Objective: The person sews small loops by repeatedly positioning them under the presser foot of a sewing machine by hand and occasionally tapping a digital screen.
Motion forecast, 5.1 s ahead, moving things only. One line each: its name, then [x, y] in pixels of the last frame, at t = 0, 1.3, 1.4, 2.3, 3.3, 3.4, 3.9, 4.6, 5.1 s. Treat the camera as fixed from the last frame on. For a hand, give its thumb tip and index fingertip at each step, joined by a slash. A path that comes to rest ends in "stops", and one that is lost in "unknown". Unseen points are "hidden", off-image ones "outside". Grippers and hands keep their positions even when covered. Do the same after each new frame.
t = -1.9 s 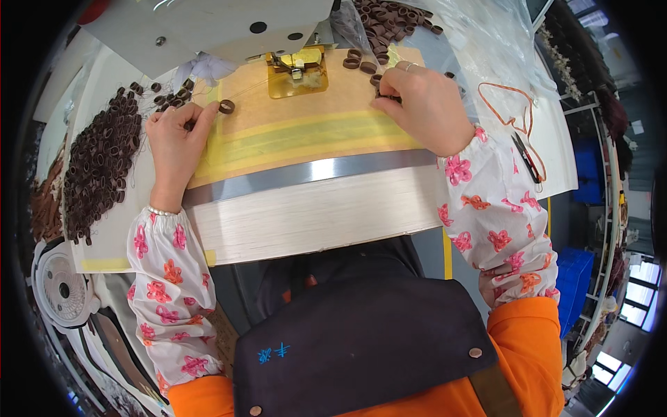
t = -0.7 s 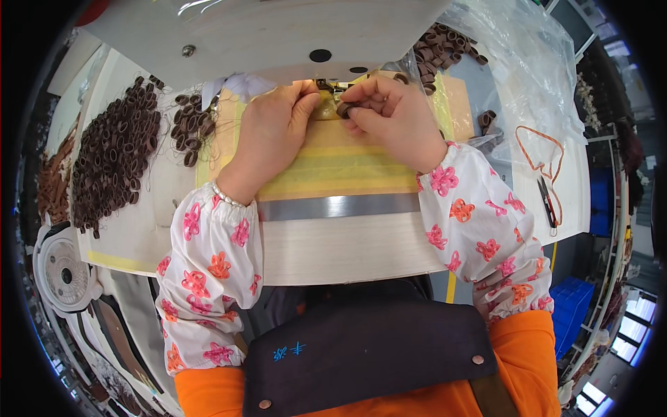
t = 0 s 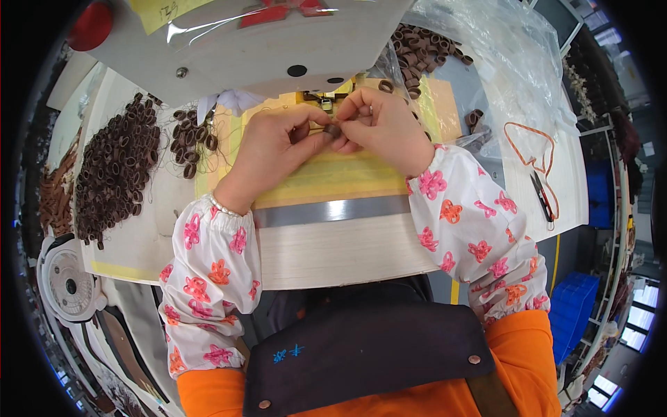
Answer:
small brown loop: [332, 130] [326, 106] [325, 107] [323, 99] [274, 157] [274, 157] [304, 140] [211, 144] [211, 144]
small brown loop: hidden hidden hidden hidden hidden hidden hidden [337, 135] [310, 122]
left hand: [320, 140]/[323, 121] [316, 104]/[308, 104] [314, 106]/[306, 105] [309, 100]/[297, 101] [269, 170]/[269, 169] [268, 169]/[269, 169] [291, 159]/[294, 150] [320, 124]/[324, 120] [319, 134]/[321, 124]
right hand: [341, 132]/[339, 120] [340, 101]/[348, 99] [338, 102]/[346, 98] [334, 94]/[347, 93] [522, 62]/[526, 65] [522, 62]/[527, 66] [470, 66]/[471, 58] [336, 144]/[341, 138] [329, 122]/[338, 117]

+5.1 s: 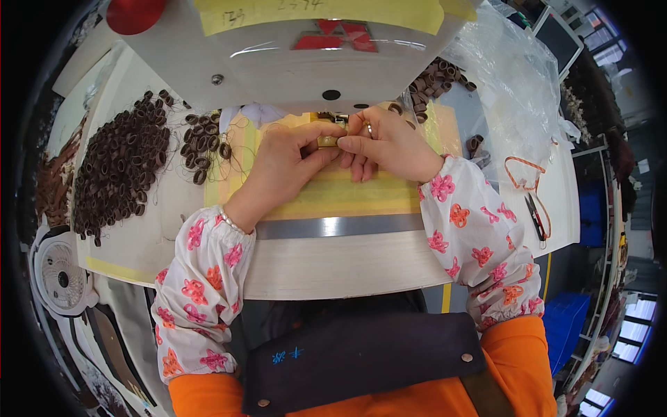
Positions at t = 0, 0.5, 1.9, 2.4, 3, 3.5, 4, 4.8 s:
small brown loop: [327, 141] [342, 127] [338, 128] [338, 125] [273, 149] [224, 172] stops
small brown loop: hidden hidden hidden hidden [423, 160] [352, 142] [334, 151] [337, 127]
left hand: [331, 151]/[333, 142] [333, 133]/[320, 129] [329, 128]/[315, 129] [327, 132]/[310, 140] [287, 141]/[287, 124] [314, 129]/[306, 122] [339, 155]/[324, 152] [335, 130]/[323, 127]
right hand: [343, 141]/[350, 137] [352, 128]/[360, 127] [351, 127]/[361, 125] [388, 109]/[394, 105] [419, 165]/[428, 155] [348, 150]/[344, 138] [341, 162]/[334, 144] [349, 131]/[352, 121]

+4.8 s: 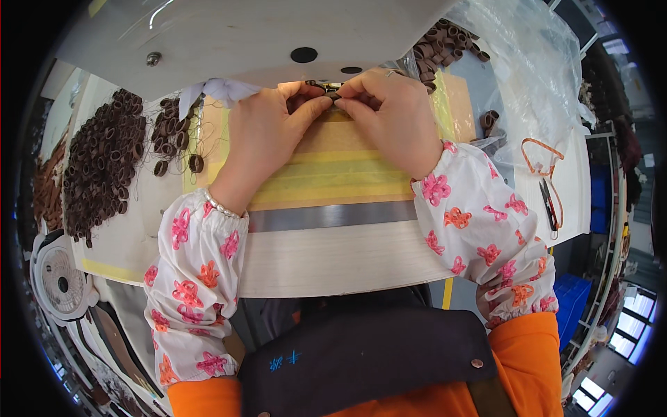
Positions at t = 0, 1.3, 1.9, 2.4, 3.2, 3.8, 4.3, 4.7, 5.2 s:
small brown loop: [332, 98] [335, 96] [325, 99] [320, 185] [336, 98] [334, 97] [331, 96] [334, 92] [294, 115]
left hand: [330, 101]/[317, 98] [329, 98]/[307, 99] [312, 107]/[305, 104] [326, 121]/[326, 119] [327, 101]/[312, 102] [325, 97]/[310, 99] [331, 93]/[310, 105] [323, 93]/[310, 96] [277, 130]/[258, 144]
right hand: [346, 102]/[350, 91] [347, 94]/[357, 87] [344, 97]/[358, 95] [319, 180]/[322, 165] [348, 98]/[355, 92] [346, 95]/[355, 90] [345, 93]/[356, 88] [348, 92]/[358, 87] [444, 87]/[449, 82]

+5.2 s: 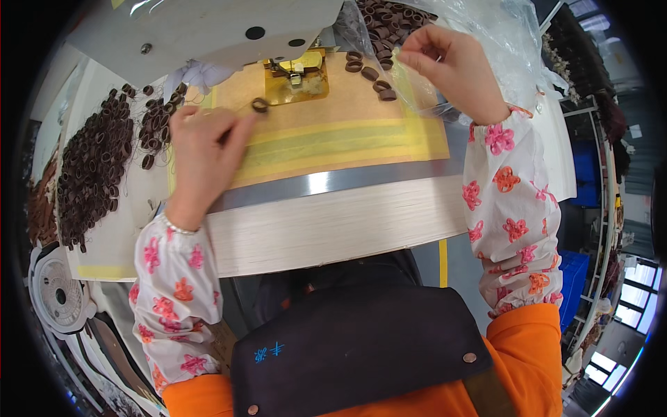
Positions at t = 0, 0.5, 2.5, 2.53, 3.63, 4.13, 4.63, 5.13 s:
small brown loop: [388, 95] [362, 90] [300, 84] [300, 85] [295, 82] [292, 81] [179, 130] [179, 130]
small brown loop: hidden hidden hidden hidden hidden hidden [308, 126] [293, 94]
left hand: [245, 120]/[229, 135] [262, 109]/[257, 78] [292, 89]/[282, 92] [292, 89]/[282, 92] [283, 84]/[272, 86] [276, 82]/[268, 81] [285, 86]/[293, 79] [288, 97]/[286, 86]
right hand: [397, 59]/[403, 54] [369, 95]/[357, 84] [313, 85]/[315, 76] [313, 84]/[315, 76] [309, 78]/[317, 71] [305, 80]/[318, 74] [302, 126]/[303, 119] [301, 93]/[309, 91]

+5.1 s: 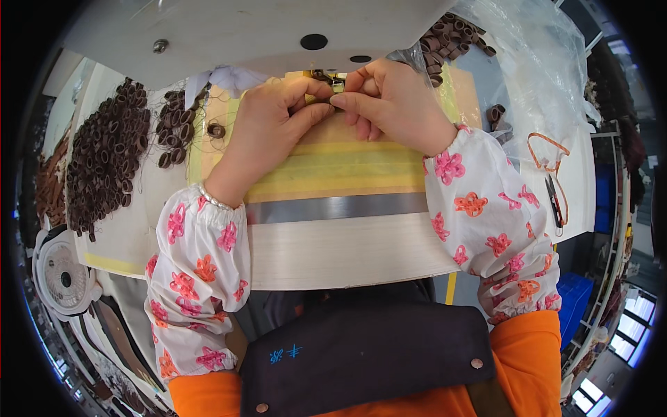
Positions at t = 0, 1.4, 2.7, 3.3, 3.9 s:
small brown loop: [332, 102] [335, 88] [265, 105] [240, 113] [214, 121]
small brown loop: hidden hidden [422, 111] [388, 113] [354, 117]
left hand: [327, 104]/[324, 91] [324, 88]/[309, 93] [272, 104]/[262, 95] [315, 101]/[306, 95] [334, 116]/[324, 114]
right hand: [340, 102]/[349, 99] [348, 85]/[359, 78] [417, 113]/[427, 103] [350, 131]/[341, 119] [350, 117]/[344, 102]

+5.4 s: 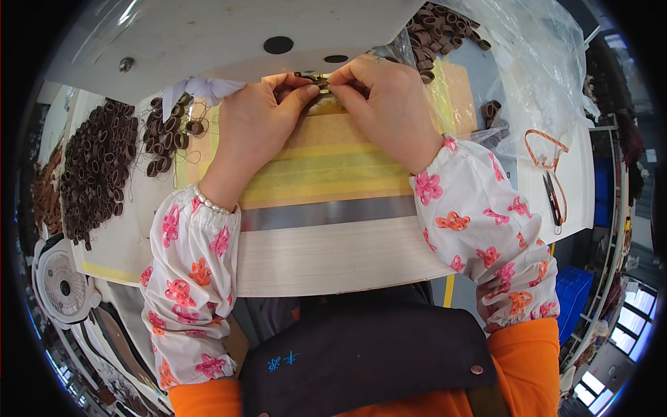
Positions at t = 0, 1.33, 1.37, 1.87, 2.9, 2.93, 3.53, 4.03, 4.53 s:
small brown loop: [323, 88] [329, 83] [328, 80] [200, 133] stops
left hand: [312, 86]/[301, 89] [320, 82]/[307, 87] [321, 81]/[308, 85] [338, 138]/[335, 142] [316, 102]/[304, 99] [317, 101]/[302, 102] [314, 86]/[293, 109] [317, 87]/[298, 98] [313, 86]/[300, 94]
right hand: [335, 84]/[340, 79] [343, 80]/[357, 74] [342, 79]/[358, 74] [335, 102]/[339, 101] [335, 95]/[347, 91] [337, 94]/[347, 91] [343, 84]/[355, 83] [336, 85]/[351, 81] [338, 83]/[348, 79]

